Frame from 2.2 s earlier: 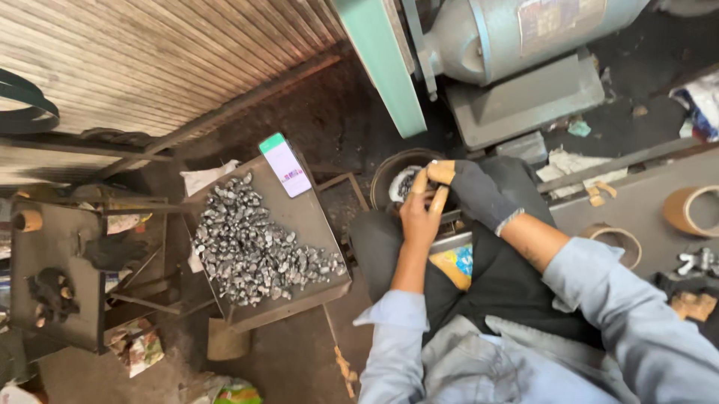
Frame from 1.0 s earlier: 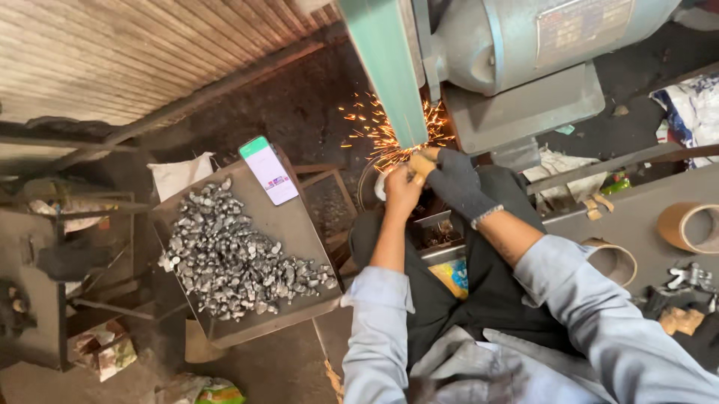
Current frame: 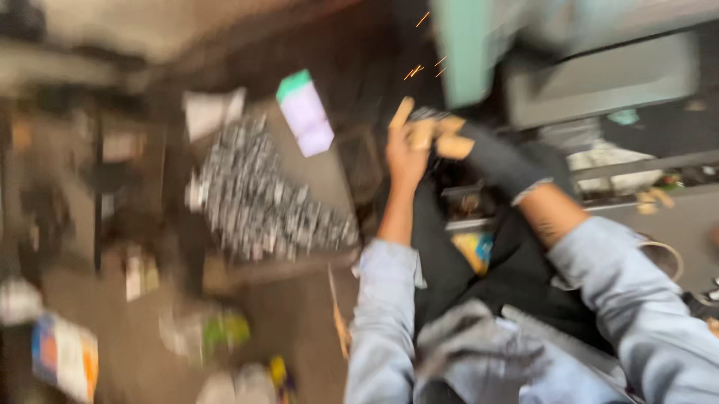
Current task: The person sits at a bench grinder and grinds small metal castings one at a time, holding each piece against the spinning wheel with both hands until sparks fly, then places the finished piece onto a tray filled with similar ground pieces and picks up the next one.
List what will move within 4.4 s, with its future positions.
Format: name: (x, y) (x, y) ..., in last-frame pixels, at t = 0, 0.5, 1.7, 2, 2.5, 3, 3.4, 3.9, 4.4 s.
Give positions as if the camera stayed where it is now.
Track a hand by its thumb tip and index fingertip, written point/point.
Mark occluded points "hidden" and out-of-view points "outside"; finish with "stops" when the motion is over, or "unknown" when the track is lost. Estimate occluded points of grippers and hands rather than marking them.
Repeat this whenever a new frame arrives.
small metal casting: hidden hidden (468, 143) (473, 142) (431, 111) (464, 107) (470, 112) (457, 111) hidden
left hand: (416, 130)/(402, 112) (347, 190)/(342, 176) (470, 159)/(470, 163) (463, 151)/(453, 130) (437, 126)/(435, 118) (479, 130)/(479, 123) (472, 134)/(472, 118) (452, 112)/(450, 101) (390, 146)/(379, 129)
right hand: (437, 155)/(423, 132) (429, 196)/(430, 170) (472, 172)/(475, 137) (480, 138)/(472, 137) (437, 153)/(434, 130) (471, 121)/(467, 126) (465, 122)/(470, 116) (463, 124)/(452, 122) (445, 156)/(446, 131)

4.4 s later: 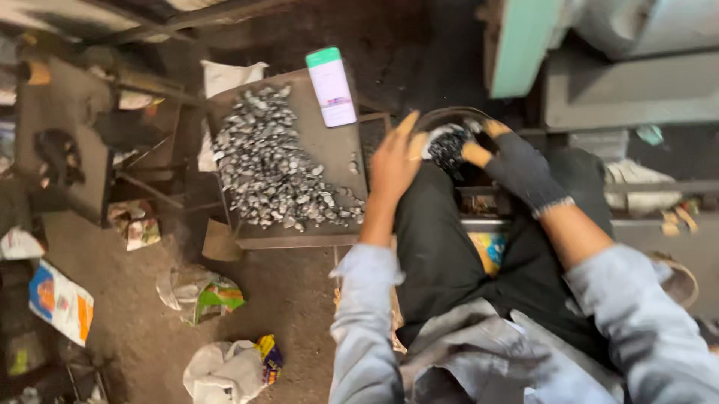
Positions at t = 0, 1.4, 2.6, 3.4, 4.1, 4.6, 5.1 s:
small metal casting: hidden (492, 106) (495, 136) (513, 108) (465, 97) hidden hidden
left hand: (411, 133)/(402, 115) (486, 111)/(497, 111) (497, 140)/(492, 133) (508, 126)/(501, 118) (456, 93)/(451, 81) (355, 177)/(354, 157) (509, 187)/(519, 184)
right hand: (467, 149)/(471, 124) (479, 123)/(477, 119) (496, 146)/(488, 145) (501, 115)/(509, 111) (467, 137)/(459, 108) (451, 191)/(457, 160) (527, 170)/(505, 164)

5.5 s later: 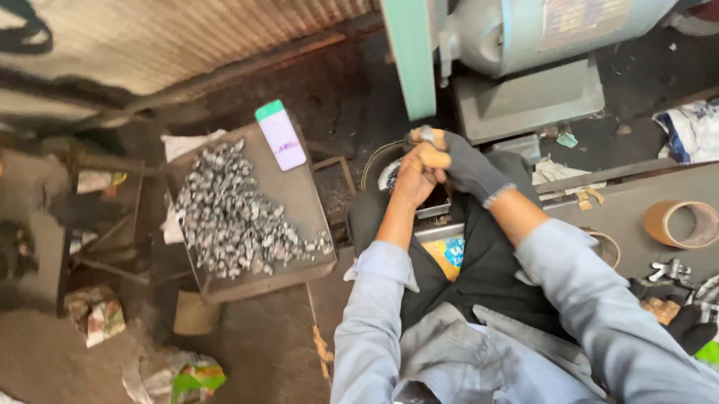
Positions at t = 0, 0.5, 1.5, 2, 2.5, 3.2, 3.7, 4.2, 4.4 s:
small metal casting: (426, 135) (438, 150) (417, 139) (425, 128) (424, 148) hidden hidden hidden hidden
small metal casting: hidden hidden hidden hidden hidden hidden hidden (405, 178) (435, 171)
left hand: (427, 149)/(441, 154) (435, 160)/(439, 162) (422, 142)/(419, 137) (442, 139)/(442, 140) (430, 145)/(428, 134) (357, 167)/(345, 154) (283, 162)/(278, 140) (391, 184)/(388, 160) (424, 187)/(417, 171)
right hand: (421, 152)/(413, 147) (420, 175)/(415, 143) (421, 154)/(411, 145) (424, 130)/(425, 139) (430, 138)/(426, 137) (406, 171)/(406, 151) (400, 213)/(404, 196) (403, 190)/(401, 169) (437, 182)/(428, 169)

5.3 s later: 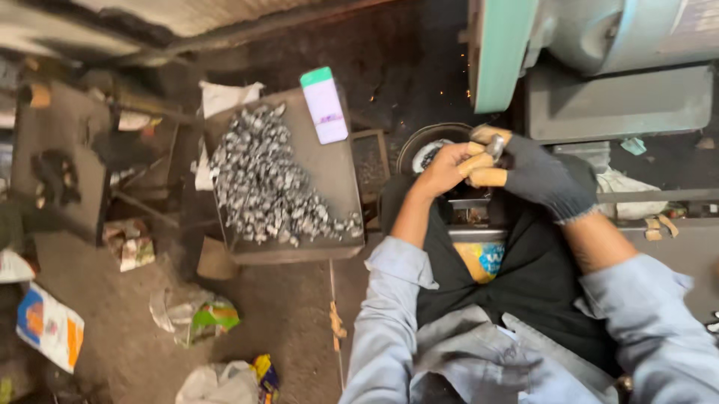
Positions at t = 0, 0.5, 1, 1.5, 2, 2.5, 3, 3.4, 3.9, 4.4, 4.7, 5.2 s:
small metal casting: (494, 147) (484, 148) (470, 140) (469, 121) (480, 129) (447, 116) hidden hidden hidden hidden hidden hidden
small metal casting: hidden hidden hidden hidden hidden hidden hidden (453, 167) (477, 120) (476, 155) (488, 147) (446, 125)
left hand: (488, 155)/(492, 157) (487, 149)/(479, 128) (469, 145)/(467, 136) (488, 139)/(490, 142) (475, 139)/(478, 127) (444, 111)/(444, 102) (308, 178)/(307, 170) (442, 175)/(443, 167) (479, 125)/(485, 126) (472, 174)/(473, 173) (468, 162)/(459, 141) (445, 134)/(445, 126)
right hand: (472, 167)/(468, 139) (491, 140)/(474, 140) (470, 157)/(466, 138) (478, 125)/(473, 136) (481, 134)/(469, 136) (446, 148)/(438, 124) (430, 189)/(435, 165) (461, 171)/(452, 166) (461, 139)/(459, 129) (478, 180)/(486, 142) (485, 151)/(475, 150) (454, 155)/(447, 143)

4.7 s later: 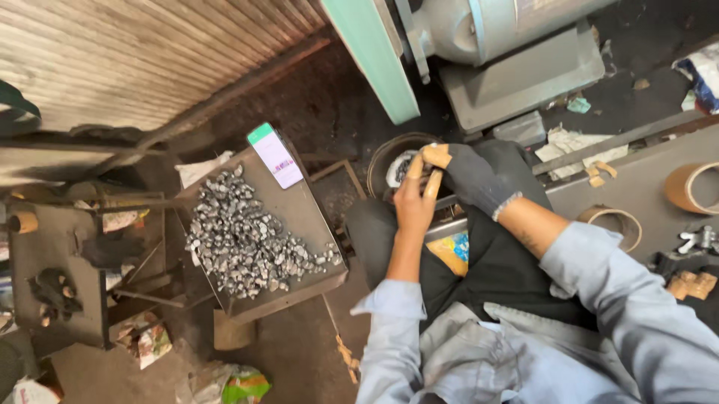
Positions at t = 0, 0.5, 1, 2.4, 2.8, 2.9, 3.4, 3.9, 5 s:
small metal casting: (430, 148) (387, 141) (411, 130) hidden hidden hidden hidden hidden hidden
small metal casting: hidden hidden hidden hidden hidden (374, 173) (418, 130) (417, 154) (424, 156)
left hand: (419, 167)/(405, 151) (391, 148)/(390, 141) (428, 143)/(432, 142) (332, 186)/(329, 180) (309, 196)/(299, 186) (362, 181)/(353, 173) (426, 149)/(436, 149) (425, 165)/(430, 164) (437, 162)/(433, 159)
right hand: (426, 153)/(418, 154) (399, 165)/(393, 156) (411, 137)/(412, 149) (399, 185)/(404, 161) (396, 205)/(393, 187) (400, 184)/(392, 173) (418, 155)/(408, 145) (411, 175)/(408, 150) (422, 160)/(418, 155)

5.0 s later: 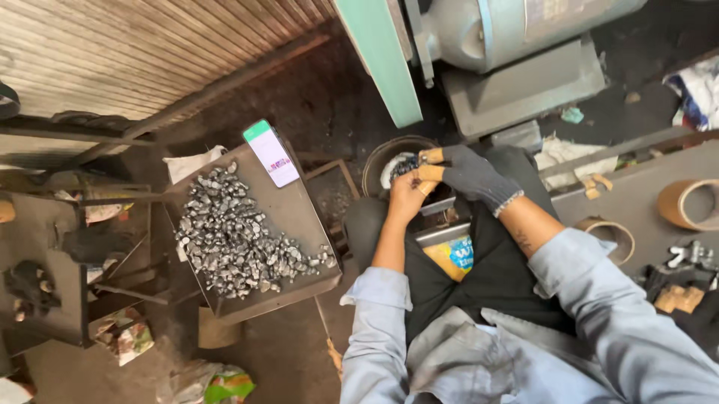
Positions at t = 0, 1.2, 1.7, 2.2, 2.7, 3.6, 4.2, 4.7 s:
small metal casting: (421, 163) (399, 140) hidden hidden hidden hidden hidden hidden
small metal casting: hidden hidden hidden (393, 180) (462, 202) (416, 143) (416, 151) (399, 159)
left hand: (434, 168)/(429, 165) (393, 127)/(392, 119) (305, 214)/(298, 203) (374, 182)/(378, 177) (457, 212)/(472, 211) (415, 154)/(423, 150) (416, 150)/(408, 133) (411, 153)/(406, 151)
right hand: (420, 167)/(416, 161) (397, 150)/(394, 145) (406, 205)/(409, 178) (411, 195)/(403, 176) (449, 184)/(433, 183) (405, 162)/(408, 150) (420, 146)/(408, 151) (406, 166)/(398, 157)

